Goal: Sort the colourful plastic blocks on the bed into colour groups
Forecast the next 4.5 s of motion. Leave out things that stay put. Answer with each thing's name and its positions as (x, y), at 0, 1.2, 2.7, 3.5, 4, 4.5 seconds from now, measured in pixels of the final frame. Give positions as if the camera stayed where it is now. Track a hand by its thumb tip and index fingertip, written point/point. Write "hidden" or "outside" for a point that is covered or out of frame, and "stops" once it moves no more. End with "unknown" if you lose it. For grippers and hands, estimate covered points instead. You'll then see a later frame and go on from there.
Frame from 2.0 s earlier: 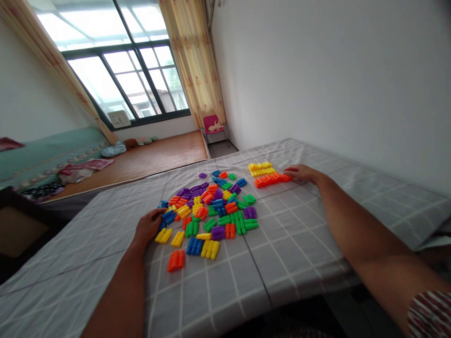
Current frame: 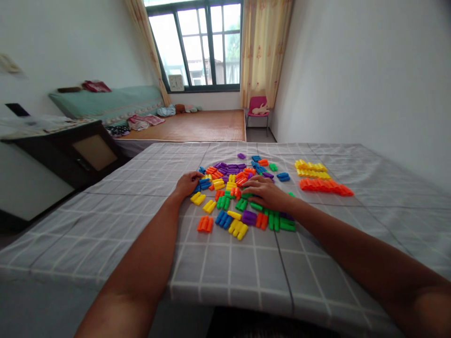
yellow three-prong block: (238, 229) (337, 163) (330, 170) stops
yellow plastic block: (218, 184) (218, 184) (218, 184) (216, 185) (284, 151) (332, 163)
right hand: (249, 202)/(241, 196) (340, 162)/(340, 161) (250, 176)/(244, 173) (220, 190)/(208, 185) (281, 154)/(281, 145) (331, 158)/(333, 161)

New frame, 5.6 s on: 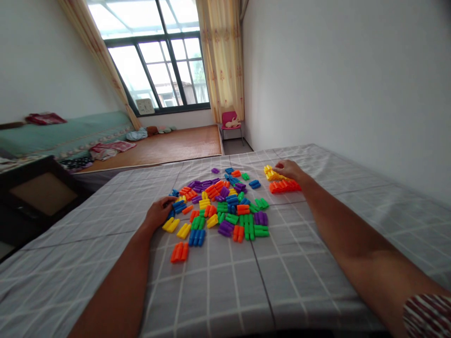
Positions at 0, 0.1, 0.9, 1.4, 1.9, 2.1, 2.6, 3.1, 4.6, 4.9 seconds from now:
yellow plastic block: (204, 204) (204, 204) (205, 204) (211, 187) (283, 166) (285, 171) (283, 171) hidden hidden hidden
yellow plastic block: (181, 198) (181, 198) (181, 198) (181, 198) (181, 198) (181, 198) (181, 198) (181, 198) (303, 172) (298, 174)
left hand: (174, 204)/(178, 200) (174, 204)/(178, 200) (178, 200)/(181, 199) (166, 196)/(171, 200) (166, 203)/(170, 199) stops
right hand: (274, 170)/(276, 171) (273, 173)/(276, 173) (215, 198)/(203, 202) (214, 192)/(209, 185) (285, 166)/(285, 166) (284, 170)/(287, 171) (285, 169)/(289, 172) (212, 192)/(208, 192) (307, 176)/(301, 170) (301, 178)/(298, 171)

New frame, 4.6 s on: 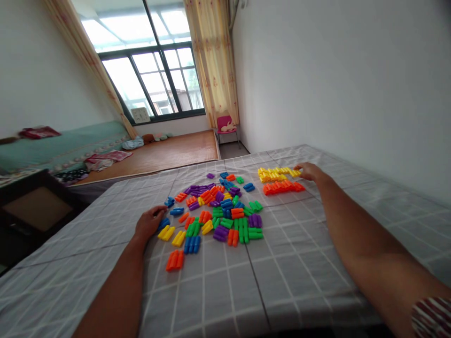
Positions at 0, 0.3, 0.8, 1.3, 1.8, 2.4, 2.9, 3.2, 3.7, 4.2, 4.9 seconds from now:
yellow plastic block: (228, 195) (228, 195) (228, 195) (226, 193) (257, 165) (284, 172) (286, 173) (284, 173) hidden hidden hidden
yellow two-prong block: (207, 227) (207, 227) (207, 227) (207, 227) (207, 227) (207, 227) (207, 227) (207, 227) (207, 227) (207, 227) (268, 160)
right hand: (299, 176)/(294, 171) (294, 178)/(291, 172) (284, 165)/(278, 161) (227, 199)/(227, 197) (256, 165)/(256, 160) (282, 170)/(282, 171) (283, 175)/(284, 173) (283, 176)/(284, 173) (209, 198)/(204, 198) (200, 222)/(200, 218) (265, 164)/(271, 160)

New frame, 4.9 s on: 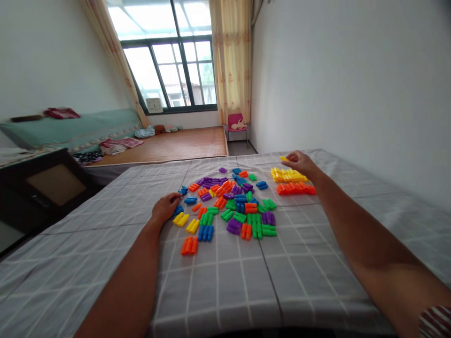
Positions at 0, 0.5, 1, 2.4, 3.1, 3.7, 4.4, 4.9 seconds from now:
yellow two-prong block: (285, 160) (304, 174) (305, 177) (305, 177) hidden hidden hidden hidden
small yellow block: (212, 192) (212, 192) (212, 192) (215, 190) (312, 169) (288, 164) hidden hidden
left hand: (178, 200)/(181, 197) (178, 199)/(180, 197) (178, 199)/(181, 197) (180, 201)/(183, 197) (178, 199)/(181, 197) (177, 199)/(180, 197) (184, 197)/(187, 196) (187, 196)/(188, 198)
right hand: (281, 163)/(287, 160) (303, 175)/(308, 174) (307, 172)/(307, 173) (214, 193)/(212, 193) (313, 170)/(315, 170) (292, 165)/(292, 164) (259, 171)/(259, 171) (231, 187)/(226, 184)

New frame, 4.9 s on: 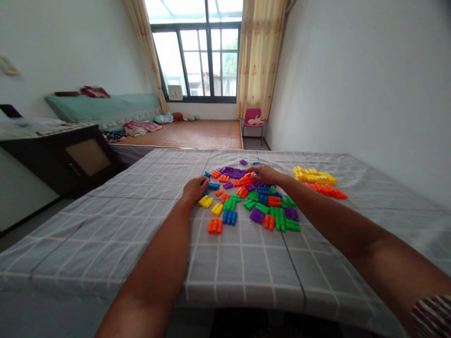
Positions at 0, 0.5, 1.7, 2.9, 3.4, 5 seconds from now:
purple plastic block: hidden hidden (258, 190) (259, 185) (296, 176) hidden
left hand: (210, 180)/(209, 182) (208, 183)/(210, 182) (207, 182)/(209, 181) (206, 182)/(208, 181) (204, 185)/(205, 182) (189, 184)/(191, 182)
right hand: (253, 178)/(248, 174) (258, 179)/(254, 176) (263, 193)/(261, 190) (261, 182)/(260, 181) (301, 171)/(298, 170) unknown

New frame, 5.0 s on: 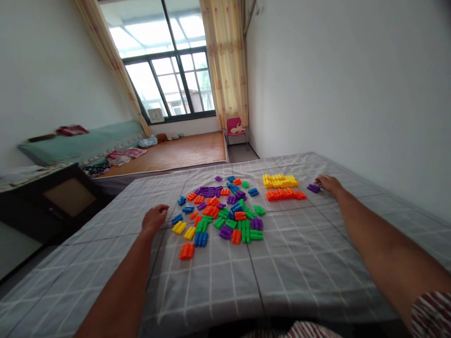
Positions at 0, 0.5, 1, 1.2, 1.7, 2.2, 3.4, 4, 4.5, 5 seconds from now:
purple plastic block: hidden (315, 189) (318, 184) (316, 184) (311, 183) (311, 183) (311, 183) (308, 181) stops
purple plastic block: hidden (322, 187) (324, 184) (323, 184) (318, 183) hidden (315, 176) (317, 179) stops

